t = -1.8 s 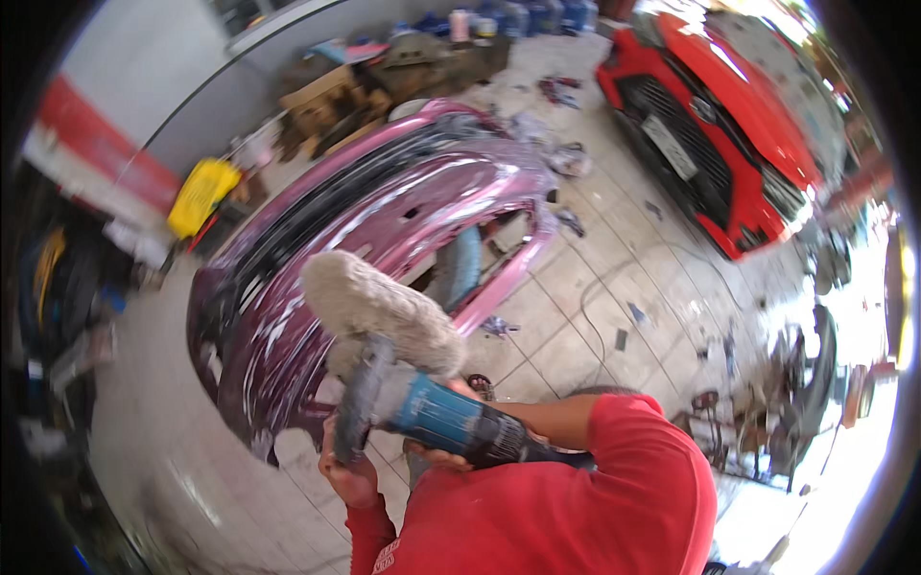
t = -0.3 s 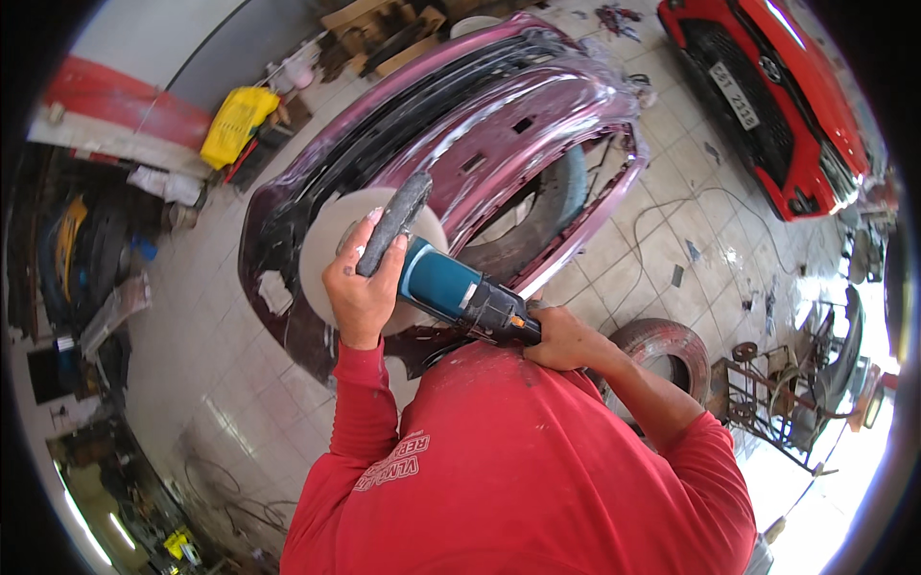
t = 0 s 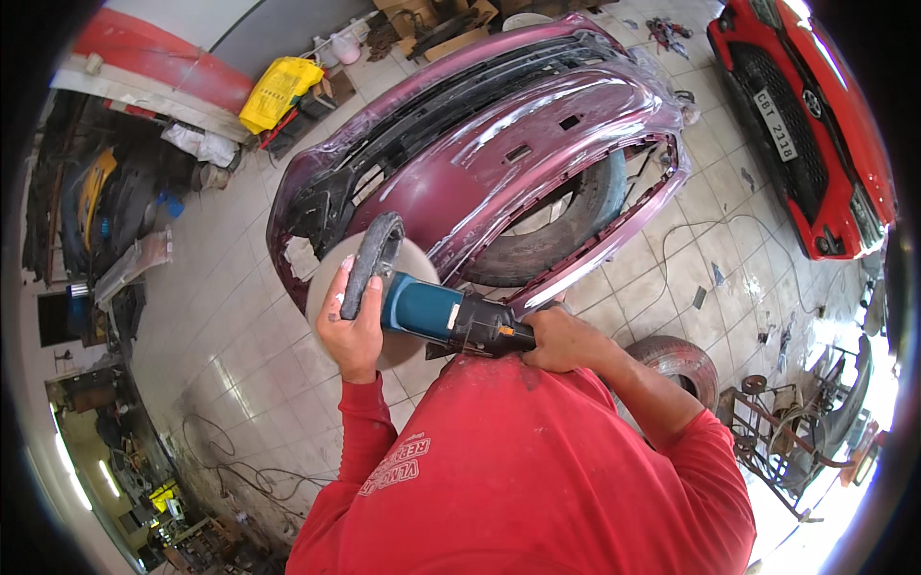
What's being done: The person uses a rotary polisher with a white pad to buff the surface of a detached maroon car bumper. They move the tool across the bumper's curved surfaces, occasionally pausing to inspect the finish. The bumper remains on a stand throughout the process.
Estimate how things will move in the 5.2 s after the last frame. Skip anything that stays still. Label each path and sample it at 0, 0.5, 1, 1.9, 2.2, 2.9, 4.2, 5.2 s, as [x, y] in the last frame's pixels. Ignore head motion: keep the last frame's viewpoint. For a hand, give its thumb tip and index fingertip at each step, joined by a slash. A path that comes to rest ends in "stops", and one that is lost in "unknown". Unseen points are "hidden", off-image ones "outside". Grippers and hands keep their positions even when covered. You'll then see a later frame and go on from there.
blue rotary polisher with white pad: [414, 305] [522, 234] [442, 281] [531, 180] [456, 236] [493, 202] [508, 230] [366, 329]
left hand: [372, 278]/[349, 259] [525, 203]/[508, 153] [417, 256]/[390, 230] [534, 130]/[519, 105] [428, 201]/[409, 175] [489, 155]/[473, 130] [500, 189]/[486, 147] [327, 332]/[309, 307]
right hand: [528, 356]/[529, 337] [595, 337]/[597, 331] [548, 340]/[550, 327] [603, 286]/[606, 285] [550, 314]/[555, 304] [572, 302]/[578, 301] [585, 324]/[584, 312] [475, 361]/[478, 340]

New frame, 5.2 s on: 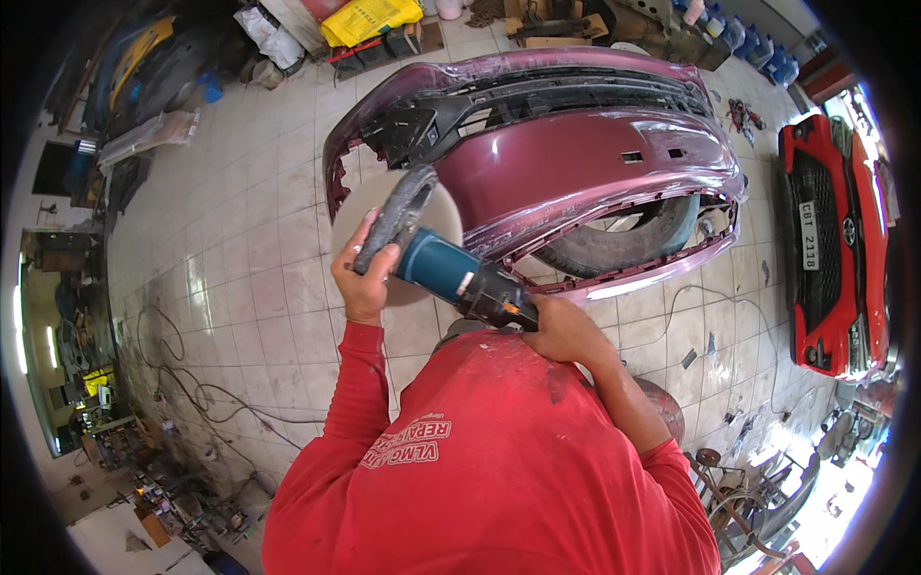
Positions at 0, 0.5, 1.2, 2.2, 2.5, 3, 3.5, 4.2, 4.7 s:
blue rotary polisher with white pad: [430, 262] [519, 199] [577, 183] [643, 180] [657, 164] [542, 208] [663, 179] [527, 216] [621, 188]
left hand: [390, 248]/[375, 215] [516, 157]/[510, 122] [590, 143]/[584, 112] [668, 148]/[664, 121] [681, 121]/[672, 102] [527, 161]/[511, 131] [687, 135]/[675, 115] [522, 170]/[509, 141] [640, 141]/[630, 120]
right hand: [528, 333]/[532, 314] [574, 309]/[586, 305] [605, 289]/[619, 301] [648, 279]/[656, 298] [681, 255]/[690, 272] [613, 310]/[619, 282] [690, 298]/[698, 290] [582, 329]/[590, 305] [636, 291]/[638, 305]

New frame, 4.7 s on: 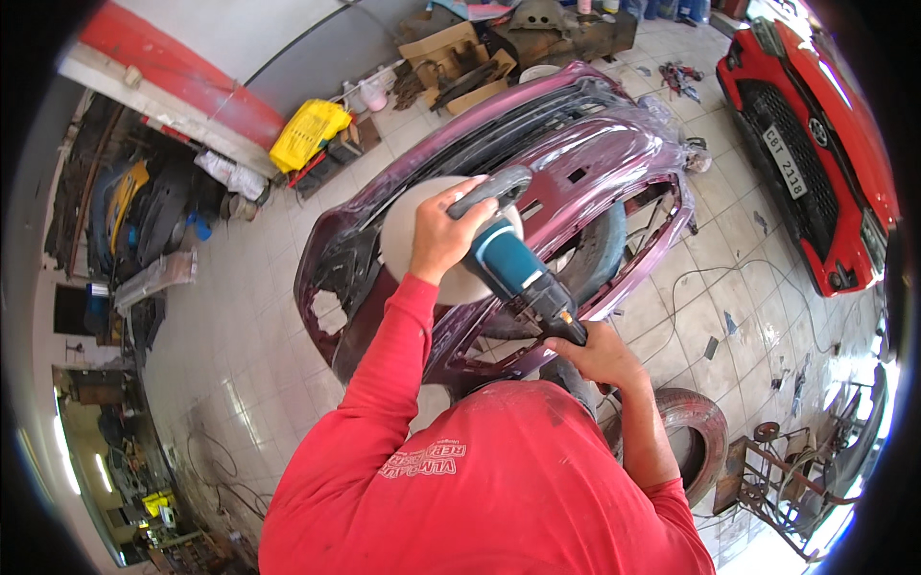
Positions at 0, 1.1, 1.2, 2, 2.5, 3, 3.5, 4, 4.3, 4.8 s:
blue rotary polisher with white pad: [497, 254] [467, 349] [476, 347] [420, 379] [455, 349] [527, 292] [441, 330] [492, 293] [456, 317] [515, 254]
left hand: [492, 203]/[485, 183] [448, 335]/[433, 295] [459, 329]/[445, 289] [388, 389]/[367, 362] [422, 346]/[403, 310] [512, 263]/[502, 224] [406, 323]/[383, 292] [457, 283]/[431, 257] [411, 314]/[385, 291] [471, 243]/[441, 228]
right hand: [550, 344]/[569, 351] [538, 413]/[549, 402] [542, 411]/[553, 402] [520, 398]/[525, 381] [544, 396]/[553, 376] [583, 372]/[597, 370] [535, 376]/[545, 358] [583, 349]/[588, 333] [554, 358]/[568, 338] [601, 274]/[616, 285]

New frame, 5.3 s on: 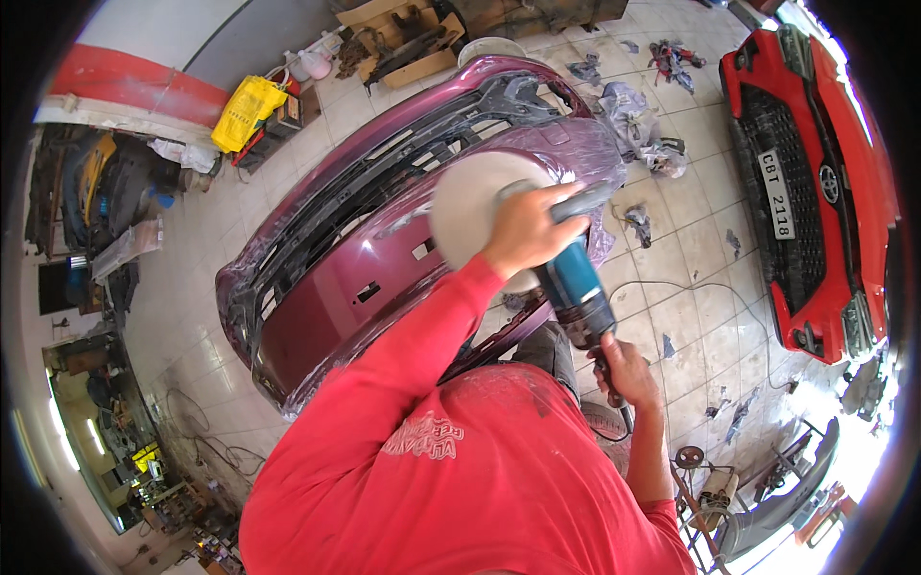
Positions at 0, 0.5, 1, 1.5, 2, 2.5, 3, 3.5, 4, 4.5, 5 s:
blue rotary polisher with white pad: [560, 266] [506, 294] [455, 302] [433, 302] [543, 217] [440, 270] [434, 264] [563, 217] [397, 294] [445, 272] [555, 232]
left hand: [583, 222]/[577, 187] [510, 263]/[503, 226] [437, 278]/[428, 237] [406, 278]/[392, 238] [553, 166]/[544, 143] [424, 227]/[415, 194] [418, 225]/[406, 194] [573, 164]/[562, 141] [369, 265]/[357, 232] [429, 232]/[421, 200] [570, 178]/[560, 154]
right hand: [605, 332]/[594, 362] [557, 358]/[559, 382] [518, 369]/[533, 373] [504, 368]/[524, 370] [604, 296]/[606, 324] [519, 335]/[536, 354] [517, 334]/[540, 354] [625, 288]/[625, 321] [476, 355]/[505, 360] [521, 344]/[544, 363] [615, 303]/[614, 334]

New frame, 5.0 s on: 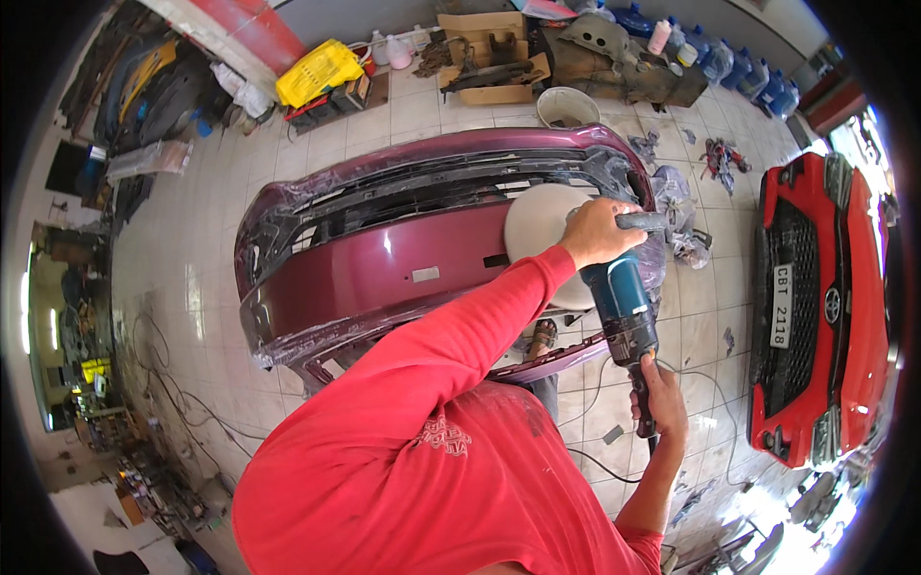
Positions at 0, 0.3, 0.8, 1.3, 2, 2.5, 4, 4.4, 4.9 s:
blue rotary polisher with white pad: [610, 280] [518, 293] [452, 298] [491, 307] [444, 301] [553, 299] [631, 359] [599, 321] [620, 311]
maroon car bumper: [453, 247] [453, 247] [453, 247] [453, 247] [501, 239] [606, 212] stops
left hand: [638, 238]/[631, 215] [529, 248]/[522, 217] [440, 263]/[434, 227] [470, 279]/[471, 236] [419, 284]/[413, 239] [554, 273]/[557, 233] [668, 335]/[661, 301] [627, 292]/[611, 255] [647, 272]/[633, 243]
right hand: [644, 355]/[632, 384] [564, 369]/[564, 393] [509, 376]/[524, 386] [658, 299]/[635, 308] [634, 301]/[634, 325] [606, 361]/[601, 359] [619, 446]/[622, 447] [620, 408]/[614, 408] [633, 398]/[629, 400]

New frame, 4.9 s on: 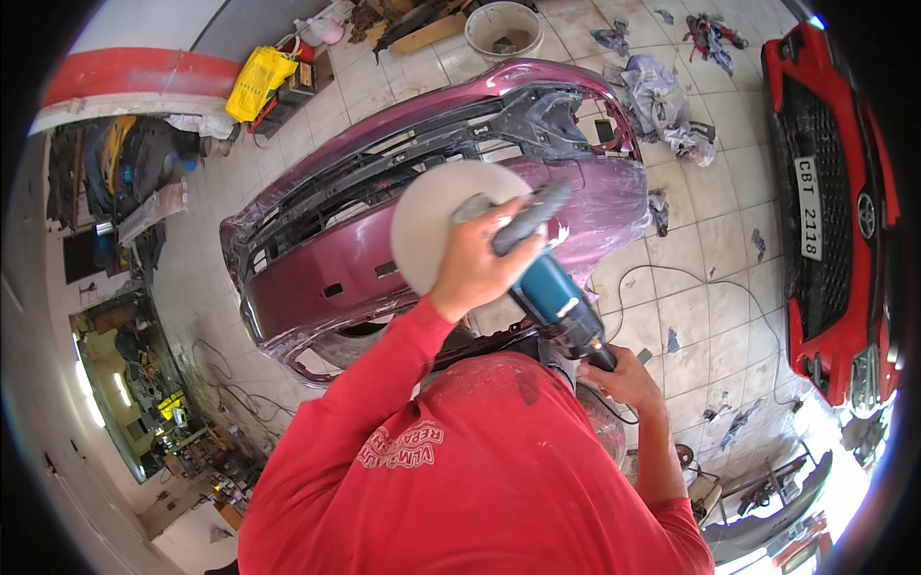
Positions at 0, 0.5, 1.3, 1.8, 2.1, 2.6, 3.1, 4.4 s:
blue rotary polisher with white pad: [537, 280] [592, 268] [548, 273] [450, 298] [332, 319] [304, 324] [441, 296] [490, 270]
left hand: [540, 243]/[527, 204] [626, 228]/[616, 194] [560, 237]/[547, 196] [432, 274]/[424, 233] [290, 306]/[286, 278] [268, 307]/[265, 283] [423, 267]/[413, 227] [491, 227]/[478, 188]
right hand: [579, 370]/[586, 365] [615, 362]/[616, 367] [582, 367]/[588, 368] [513, 388]/[526, 379] [407, 384]/[433, 356] [382, 386]/[407, 359] [502, 392]/[515, 387] [554, 351]/[555, 367]

